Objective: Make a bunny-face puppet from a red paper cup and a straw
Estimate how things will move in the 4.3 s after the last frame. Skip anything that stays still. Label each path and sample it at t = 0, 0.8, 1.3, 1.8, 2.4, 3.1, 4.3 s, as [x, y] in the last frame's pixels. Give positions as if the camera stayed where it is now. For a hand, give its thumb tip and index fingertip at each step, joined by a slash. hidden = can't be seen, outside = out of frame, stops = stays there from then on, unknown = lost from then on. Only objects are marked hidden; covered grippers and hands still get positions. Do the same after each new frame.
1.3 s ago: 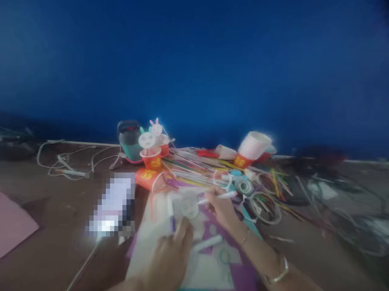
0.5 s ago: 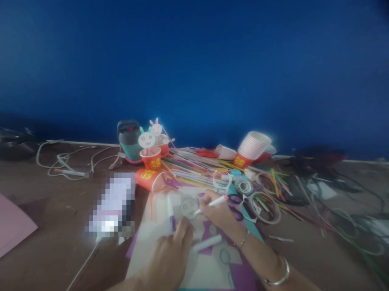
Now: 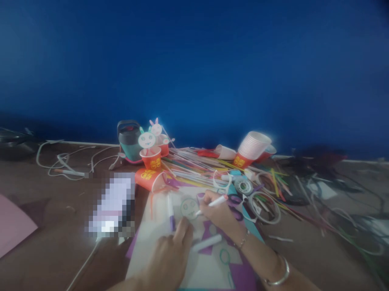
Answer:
white marker with pink end: [212, 205] [213, 204] [213, 204] [212, 205] [221, 195] [216, 202] [208, 207]
white marker with green end: [207, 243] [207, 242] [207, 242] [208, 243] [206, 242] [212, 255] [214, 254]
left hand: [175, 250]/[190, 234] [176, 250]/[192, 233] [175, 249]/[191, 231] [175, 250]/[191, 234] [174, 248]/[192, 227] [181, 254]/[198, 234] [182, 254]/[199, 237]
right hand: [202, 205]/[209, 207] [203, 202]/[210, 205] [203, 202]/[210, 205] [202, 203]/[209, 207] [212, 188]/[219, 198] [201, 198]/[209, 202] [196, 206]/[203, 210]

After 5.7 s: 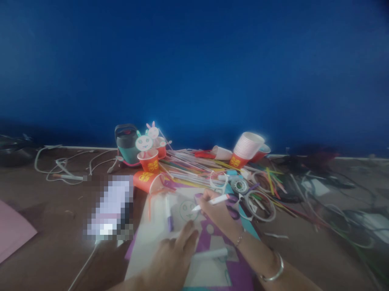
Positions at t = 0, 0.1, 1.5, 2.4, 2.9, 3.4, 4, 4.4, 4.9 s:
white marker with pink end: [211, 203] [213, 202] [219, 198] [207, 206] [204, 213] [191, 205] [180, 210] [185, 238] [189, 240]
white marker with green end: [211, 254] [212, 254] [204, 284] [178, 215] [186, 221] [179, 214] [204, 202] [203, 228] [206, 217]
left hand: [180, 256]/[197, 238] [180, 257]/[198, 238] [192, 266]/[211, 247] [183, 223]/[186, 224] [189, 228]/[190, 239] [186, 221]/[188, 233] [183, 224]/[187, 221] [186, 236]/[193, 237] [189, 239]/[193, 231]
right hand: [199, 199]/[206, 205] [200, 199]/[207, 204] [210, 185]/[213, 202] [202, 196]/[204, 209] [188, 214]/[195, 219] [189, 211]/[190, 210] [191, 208]/[193, 212] [187, 236]/[188, 238] [200, 214]/[199, 219]

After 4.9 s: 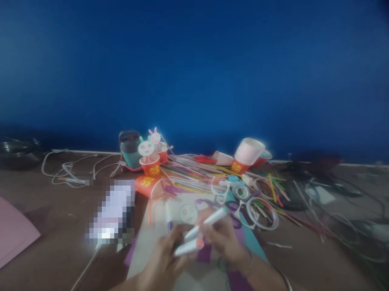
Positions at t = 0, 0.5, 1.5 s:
white marker with pink end: [189, 247] [204, 268] [204, 268]
white marker with green end: [207, 223] [215, 205] [212, 209]
left hand: [189, 246]/[193, 237] [175, 255]/[194, 234] [174, 257]/[192, 239]
right hand: [200, 219]/[199, 225] [199, 199]/[205, 207] [199, 207]/[205, 213]

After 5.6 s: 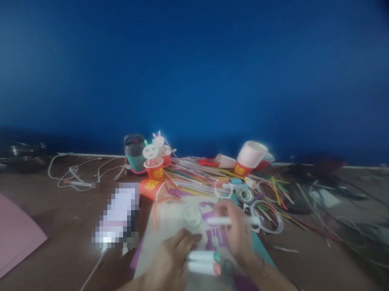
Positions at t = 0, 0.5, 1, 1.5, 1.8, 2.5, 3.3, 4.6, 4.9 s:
white marker with pink end: [204, 268] [204, 256] stops
white marker with green end: [204, 257] [204, 249] stops
white marker with purple cap: hidden [218, 212] [219, 212] [217, 212] [216, 212] [222, 213] [215, 215] [211, 217] [211, 217]
left hand: [189, 262]/[203, 241] [177, 254]/[196, 234] [176, 257]/[196, 233] [175, 256]/[196, 232] [174, 256]/[196, 232] [175, 257]/[196, 233] [175, 256]/[196, 232] [176, 253]/[194, 236] [176, 252]/[194, 234]

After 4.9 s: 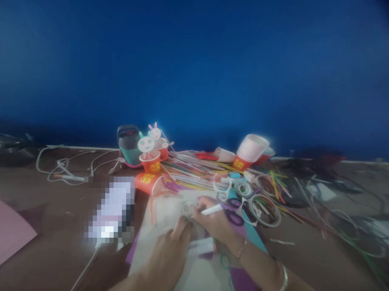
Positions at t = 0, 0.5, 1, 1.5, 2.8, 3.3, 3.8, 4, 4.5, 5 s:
white marker with pink end: [202, 249] [202, 248] [202, 249] [202, 249] [202, 249] [202, 249] [202, 250] [202, 249] [166, 224] [174, 220]
white marker with green end: [201, 242] [201, 242] [201, 242] [201, 242] [201, 243] [201, 243] [201, 243] [201, 242] [165, 213] [180, 212]
white marker with purple cap: [209, 211] [210, 210] [220, 200] [208, 210] [213, 207] [208, 210] [207, 211] [219, 200] [226, 200] [219, 217]
left hand: [173, 246]/[191, 227] [172, 246]/[191, 228] [173, 246]/[192, 227] [173, 246]/[192, 227] [172, 248]/[192, 228] [172, 249]/[193, 228] [173, 248]/[193, 228] [172, 251]/[193, 226] [176, 220]/[180, 220] [188, 225]/[190, 218]
right hand: [194, 209]/[202, 215] [196, 207]/[204, 213] [206, 195]/[213, 204] [194, 207]/[202, 214] [198, 199]/[205, 208] [193, 207]/[202, 214] [192, 207]/[201, 214] [204, 194]/[210, 204] [216, 190]/[217, 198] [202, 206]/[208, 219]

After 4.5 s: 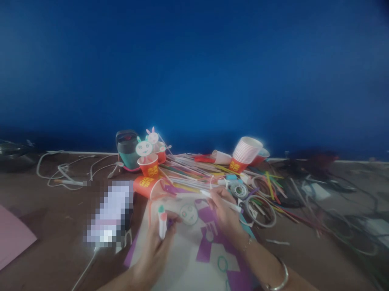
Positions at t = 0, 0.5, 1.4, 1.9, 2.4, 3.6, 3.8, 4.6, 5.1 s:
white marker with pink end: [163, 226] [172, 222] [171, 226] [169, 221] [166, 216] [181, 204] [181, 204] [182, 199] [182, 199]
white marker with green end: [162, 215] [177, 214] [167, 213] [169, 210] [171, 207] [181, 200] [181, 200] [178, 193] [178, 193]
white marker with purple cap: [221, 201] [214, 218] [182, 204] [182, 201] [182, 199] [187, 197] [187, 197] [191, 191] [191, 191]
left hand: [173, 222]/[177, 222] [185, 227]/[187, 220] [177, 224]/[179, 231] unknown
right hand: [211, 192]/[212, 199] [197, 208]/[204, 220] [200, 215]/[194, 213] [194, 220]/[187, 206] [196, 212]/[192, 202] [202, 212]/[194, 214] [201, 212]/[192, 211] [187, 221]/[192, 205] [193, 208]/[193, 205]

